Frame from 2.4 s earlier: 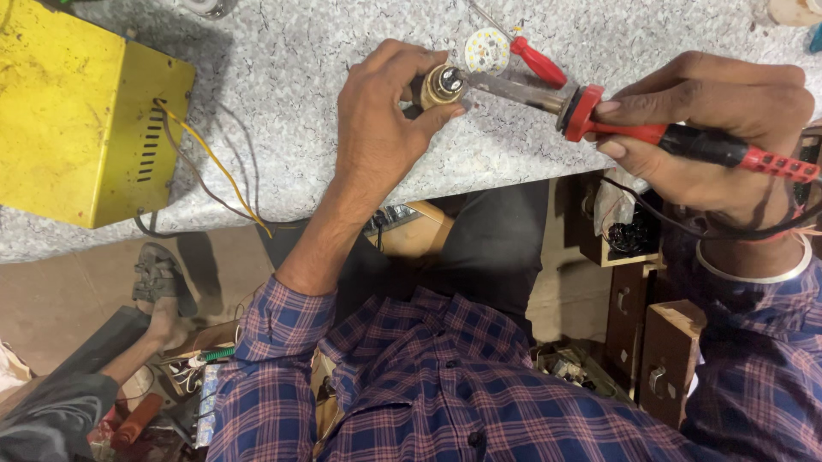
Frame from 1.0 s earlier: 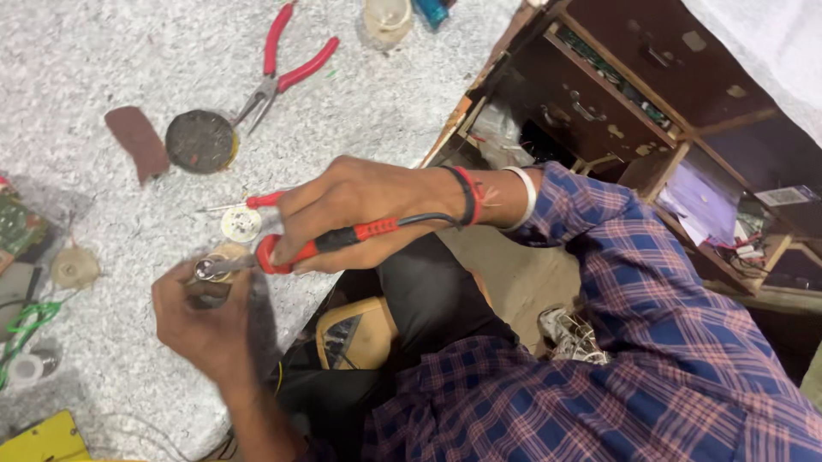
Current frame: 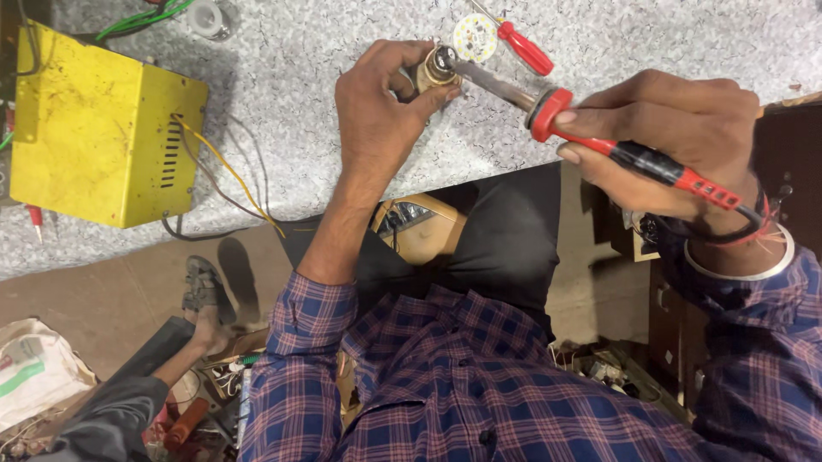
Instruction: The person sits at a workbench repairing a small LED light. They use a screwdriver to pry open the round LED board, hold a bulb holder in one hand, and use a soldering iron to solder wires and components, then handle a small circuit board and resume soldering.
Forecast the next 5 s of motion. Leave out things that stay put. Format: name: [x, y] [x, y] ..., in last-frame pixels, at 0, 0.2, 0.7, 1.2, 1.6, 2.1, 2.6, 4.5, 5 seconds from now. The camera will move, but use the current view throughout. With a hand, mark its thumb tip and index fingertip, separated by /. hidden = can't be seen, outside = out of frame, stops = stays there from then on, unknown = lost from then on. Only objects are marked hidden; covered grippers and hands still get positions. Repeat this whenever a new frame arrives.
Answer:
red and black soldering iron: [591, 139] [600, 135] [608, 127] [605, 134] [595, 137] [591, 129] [723, 106] [779, 101] [766, 110]
left hand: [457, 91]/[432, 56] [458, 92]/[433, 54] [461, 93]/[437, 60] [465, 93]/[440, 64] [461, 91]/[437, 58] [460, 91]/[437, 57] [447, 102]/[431, 45] [813, 114]/[796, 110] [809, 120]/[794, 114]
right hand: [564, 150]/[575, 122] [568, 149]/[583, 115] [581, 137]/[595, 104] [574, 142]/[586, 115] [570, 150]/[580, 119] [559, 141]/[567, 110] [704, 124]/[721, 90] unknown

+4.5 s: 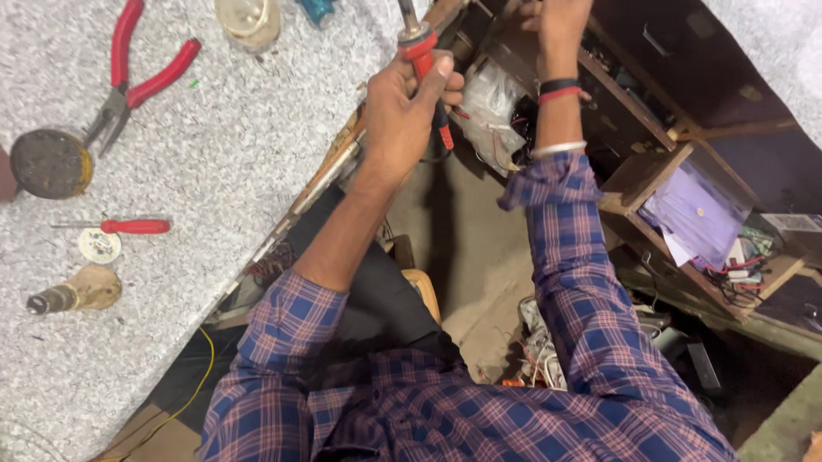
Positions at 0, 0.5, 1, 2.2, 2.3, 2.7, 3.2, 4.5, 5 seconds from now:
red and black soldering iron: [423, 64] [420, 78] [452, 76] outside outside [582, 6] [450, 192] [437, 186] [419, 179]
left hand: [446, 59]/[449, 56] [447, 66]/[448, 61] [471, 67]/[476, 67] [409, 40]/[391, 12] [408, 29]/[393, 22] [375, 4]/[369, 2] [461, 193]/[462, 182] [459, 175]/[444, 173] [445, 166]/[424, 168]

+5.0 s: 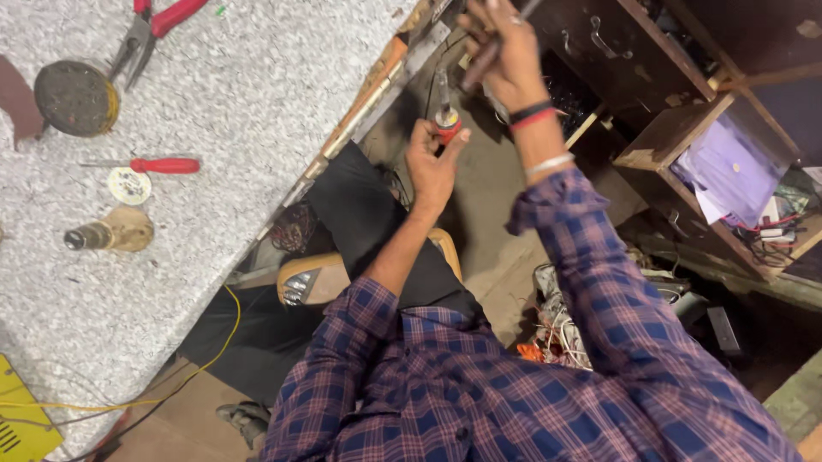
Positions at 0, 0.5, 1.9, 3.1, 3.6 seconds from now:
red and black soldering iron: [446, 131] [441, 130] [441, 141] [439, 144] [435, 148]
flat metal file: [495, 46] hidden [482, 91] [497, 86] [469, 73]
left hand: [473, 116]/[451, 118] [467, 119]/[448, 118] [458, 121]/[436, 132] [453, 134]/[432, 141] [451, 138]/[428, 147]

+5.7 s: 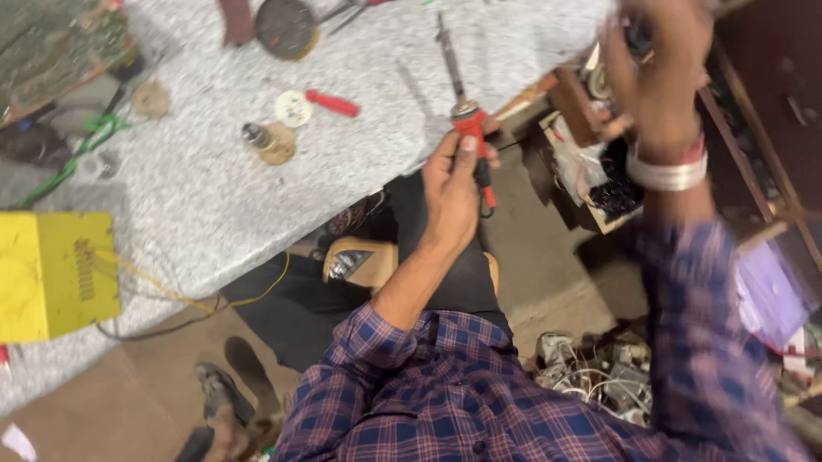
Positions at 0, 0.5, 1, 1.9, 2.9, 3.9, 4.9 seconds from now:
red and black soldering iron: [471, 135] [477, 118] [395, 12] hidden [405, 107] [399, 130] [395, 130]
cream bulb housing with metal cap: [270, 142] [270, 142] [277, 137] [291, 137] stops
left hand: [470, 138]/[488, 123] [469, 141]/[470, 115] [312, 142]/[273, 102] [327, 144]/[291, 120] [335, 144]/[297, 121] [332, 140]/[296, 129] [330, 140]/[295, 134]
right hand: [608, 36]/[615, 23] [458, 123]/[469, 104] [392, 18]/[391, 23] outside/[443, 8] [410, 139]/[388, 113] [407, 154]/[388, 132] [391, 149]/[374, 122]

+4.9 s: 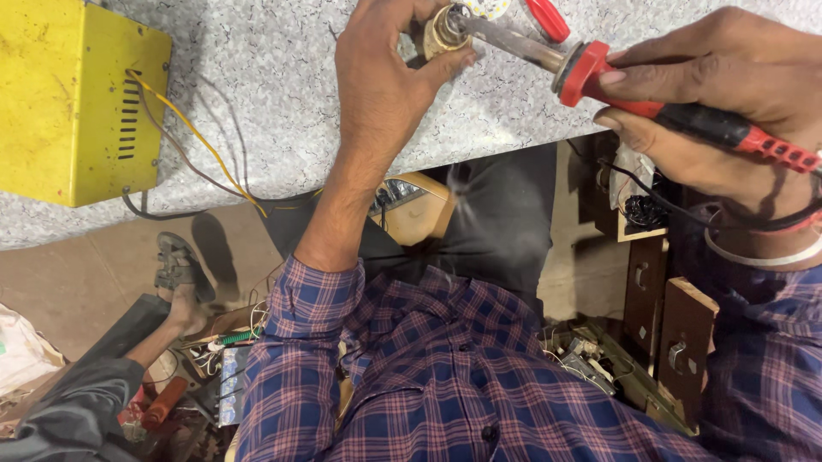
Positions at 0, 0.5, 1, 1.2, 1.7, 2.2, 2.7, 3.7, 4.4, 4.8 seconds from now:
red and black soldering iron: [632, 98] [638, 89] [636, 103] [611, 126] [613, 116] [614, 111] [637, 101] [642, 87] stops
left hand: [475, 56]/[441, 30] [476, 59]/[440, 20] [475, 55]/[441, 30] [473, 54]/[439, 28] [473, 55]/[438, 32] [473, 54]/[432, 28] [471, 49]/outside [478, 55]/[435, 14] stops
right hand: [602, 117]/[612, 75] [612, 116]/[623, 75] [608, 128]/[611, 88] [589, 146]/[583, 113] [603, 140]/[596, 102] [612, 141]/[593, 102] [611, 126]/[613, 86] [611, 118]/[620, 80] [612, 116]/[623, 78] [604, 125]/[615, 77]

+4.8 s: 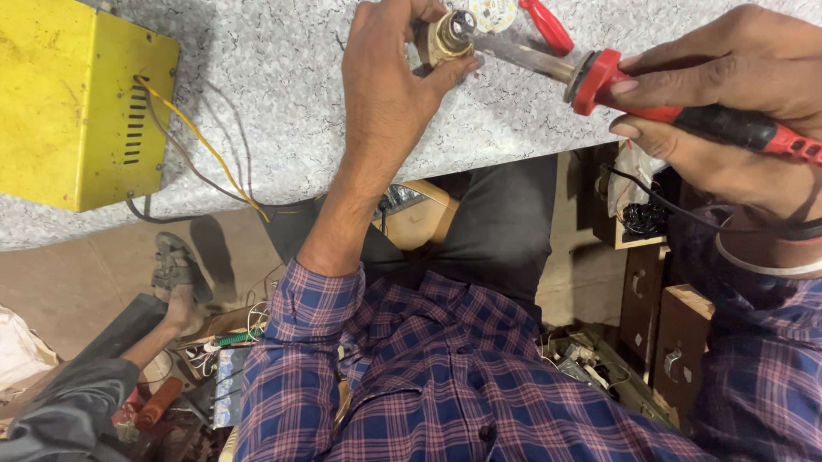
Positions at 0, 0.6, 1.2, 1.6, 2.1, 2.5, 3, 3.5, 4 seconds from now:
red and black soldering iron: [647, 103] [651, 110] outside outside outside outside outside [651, 45] [629, 42]
cream bulb housing with metal cap: [451, 36] [452, 37] [460, 34] outside [467, 44] [466, 37] [425, 22] [387, 11] [389, 11]
left hand: [482, 66]/[441, 24] [480, 64]/[438, 23] [474, 57]/[461, 12] [428, 30]/[420, 1] [469, 67]/[467, 38] [467, 55]/[464, 32] [431, 37]/[427, 11] [390, 29]/[394, 4] [395, 29]/[400, 3]
right hand: [606, 138]/[618, 92] [618, 131]/[628, 97] [676, 2]/outside outside [497, 42]/outside [493, 46]/outside outside [673, 55]/[660, 26] [643, 57]/[630, 30]

